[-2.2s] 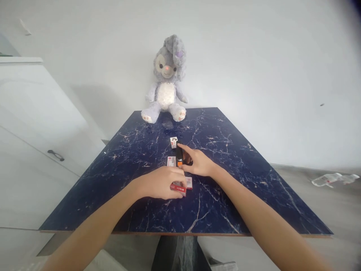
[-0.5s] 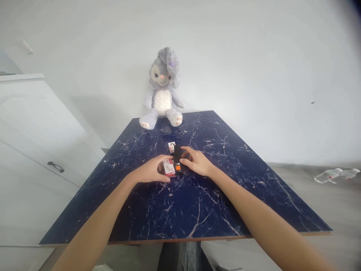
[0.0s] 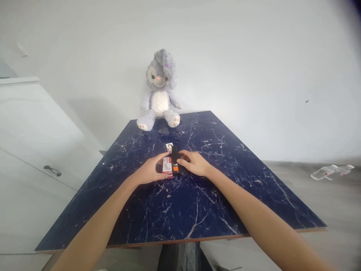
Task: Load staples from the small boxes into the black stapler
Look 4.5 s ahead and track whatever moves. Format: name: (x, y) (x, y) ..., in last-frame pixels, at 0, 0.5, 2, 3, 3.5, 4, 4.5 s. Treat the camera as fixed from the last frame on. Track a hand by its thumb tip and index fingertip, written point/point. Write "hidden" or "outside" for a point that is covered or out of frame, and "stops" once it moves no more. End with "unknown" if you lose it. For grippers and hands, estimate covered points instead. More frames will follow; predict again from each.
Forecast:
black stapler with orange tab: (175, 160) (175, 159) (174, 162) (175, 163) (177, 163) (176, 161) (197, 146)
red and white staple box: (167, 164) (166, 166) (166, 166) (166, 168) (168, 167) (167, 164) (190, 153)
red and white staple box: (168, 171) (166, 173) (166, 173) (166, 174) (168, 173) (169, 170) (191, 158)
small white box with black print: (169, 148) (169, 148) (168, 156) (168, 157) (168, 157) (166, 155) (188, 145)
left hand: (169, 176)/(171, 152) (166, 165)/(165, 147) (144, 147)/(153, 141) (171, 179)/(159, 155) (173, 179)/(162, 154) (175, 181)/(161, 155) (198, 164)/(183, 142)
right hand: (178, 160)/(177, 156) (179, 156)/(180, 162) (184, 154)/(180, 151) (185, 162)/(178, 154) (179, 160)/(179, 154) (178, 164)/(179, 160) (201, 152)/(200, 146)

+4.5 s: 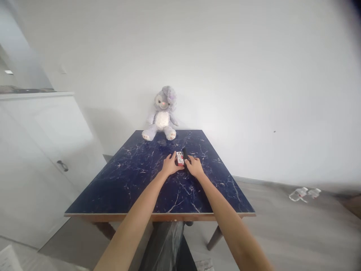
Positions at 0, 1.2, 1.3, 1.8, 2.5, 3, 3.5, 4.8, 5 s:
black stapler with orange tab: (186, 156) (209, 148) (209, 149) (208, 150) (208, 151) (208, 151) (208, 150) (141, 152) (141, 154)
red and white staple box: (180, 160) (204, 152) (204, 152) (203, 153) (203, 153) (203, 153) (202, 153) (137, 151) (137, 150)
red and white staple box: (180, 164) (204, 155) (204, 155) (204, 157) (204, 157) (204, 157) (202, 157) hidden hidden
small white box with black print: (179, 154) (202, 147) (202, 148) (200, 148) (200, 148) (200, 148) (201, 149) (145, 147) (146, 147)
left hand: (185, 168)/(176, 152) (151, 148)/(153, 152) (155, 149)/(156, 155) (161, 153)/(160, 158) (171, 157)/(170, 155) (171, 156)/(171, 153) (163, 160)/(166, 160) (136, 157)/(135, 151) (134, 158)/(133, 150)
right hand: (187, 160)/(188, 156) (211, 153)/(210, 148) (212, 154)/(211, 149) (211, 156)/(210, 149) (175, 159)/(174, 158) (181, 156)/(179, 154) (207, 151)/(207, 155) (148, 156)/(147, 146) (150, 155)/(148, 149)

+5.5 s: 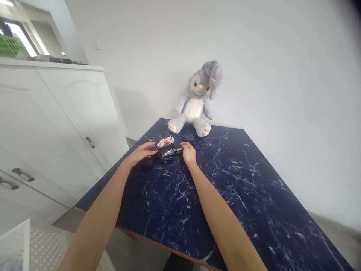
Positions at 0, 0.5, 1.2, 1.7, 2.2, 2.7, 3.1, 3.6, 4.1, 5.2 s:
red and white staple box: (162, 143) (164, 142) (177, 145) (191, 161) (193, 159) (194, 159) (194, 158) (189, 161) (195, 168) (175, 158)
left hand: (155, 150)/(156, 143) (162, 144)/(160, 147) (171, 145)/(174, 140) (188, 161)/(189, 157) (188, 159)/(189, 155) (190, 162)/(191, 155) (192, 165)/(191, 154) (194, 166)/(193, 159) (160, 144)/(161, 145) (157, 142)/(161, 141)
right hand: (185, 146)/(180, 145) (181, 153)/(176, 151) (193, 148)/(194, 148) (209, 154)/(209, 157) (204, 157)/(201, 155) (206, 156)/(203, 156) (200, 160)/(199, 153) (188, 172)/(191, 151) (189, 172)/(196, 157) (172, 159)/(176, 156)

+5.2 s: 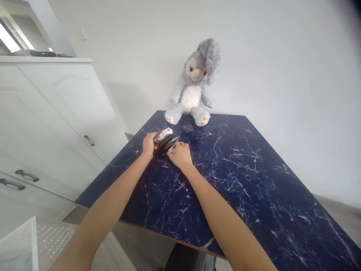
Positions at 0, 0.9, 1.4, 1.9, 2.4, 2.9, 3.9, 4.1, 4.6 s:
red and white staple box: (172, 149) (172, 147) (154, 130) (159, 136) (153, 139) (153, 139) (149, 142) stops
small white box with black print: (168, 132) (165, 133) (160, 135) stops
left hand: (153, 134)/(157, 133) (148, 138)/(154, 135) (153, 131)/(154, 130) (155, 136)/(155, 135) (156, 139)/(154, 136) (156, 140)/(152, 135) (201, 154)/(200, 148) (201, 155)/(201, 146) (201, 156)/(201, 151)
right hand: (169, 151)/(173, 148) (171, 150)/(176, 136) (166, 146)/(171, 133) (171, 126)/(168, 130) (188, 140)/(180, 145) (194, 160)/(192, 157) (204, 160)/(204, 153) (204, 161)/(207, 147) (202, 162)/(202, 152)

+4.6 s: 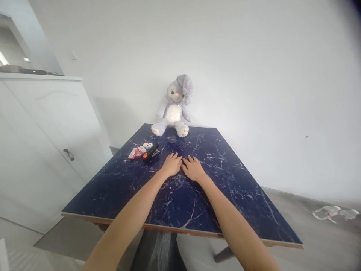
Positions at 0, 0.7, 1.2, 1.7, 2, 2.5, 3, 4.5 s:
black stapler with orange tab: (151, 153) (151, 153) (151, 153) (151, 153) (151, 153) (151, 153) (151, 153) (172, 168)
red and white staple box: (138, 151) (141, 149) (145, 148) (146, 146) (169, 146) (176, 162) (178, 163) (180, 174)
red and white staple box: (137, 155) hidden hidden (144, 149) (170, 149) (176, 165) hidden (183, 177)
red and white staple box: (133, 154) (133, 154) (133, 154) (133, 154) (133, 154) (133, 154) (133, 154) (171, 159)
small white box with black print: (148, 146) (148, 146) (148, 146) (148, 146) (148, 146) (148, 146) (148, 146) (174, 157)
left hand: (181, 162)/(182, 158) (145, 151)/(140, 148) (143, 150)/(144, 144) (143, 148)/(144, 145) (162, 149)/(164, 147) (173, 158)/(171, 158) (173, 157)/(173, 155) (173, 166)/(172, 164)
right hand: (182, 166)/(183, 159) (182, 167)/(183, 160) (182, 167)/(183, 160) (182, 166)/(183, 160) (182, 165)/(183, 157) (180, 165)/(178, 160) (180, 166)/(178, 160) (181, 168)/(182, 171)

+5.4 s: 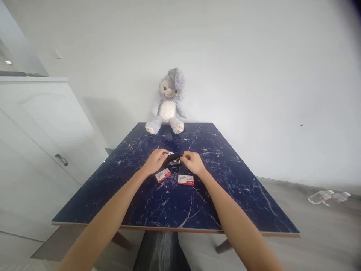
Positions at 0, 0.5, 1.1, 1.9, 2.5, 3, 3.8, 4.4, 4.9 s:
red and white staple box: (163, 175) (163, 175) (163, 175) (161, 168) (175, 151) (176, 156) (172, 151) (168, 150) (166, 148)
left hand: (166, 155)/(170, 154) (158, 153)/(162, 153) (154, 150)/(158, 151) (148, 149)/(150, 147) (168, 153)/(172, 154) (172, 163)/(175, 151) (164, 150)/(163, 146) (161, 148)/(160, 145) (160, 148)/(159, 145)
right hand: (183, 158)/(184, 161) (186, 161)/(179, 156) (183, 156)/(182, 163) (163, 171)/(162, 156) (181, 147)/(181, 153) (174, 153)/(177, 155) (178, 152)/(179, 146) (181, 152)/(177, 150) (187, 148)/(185, 149)

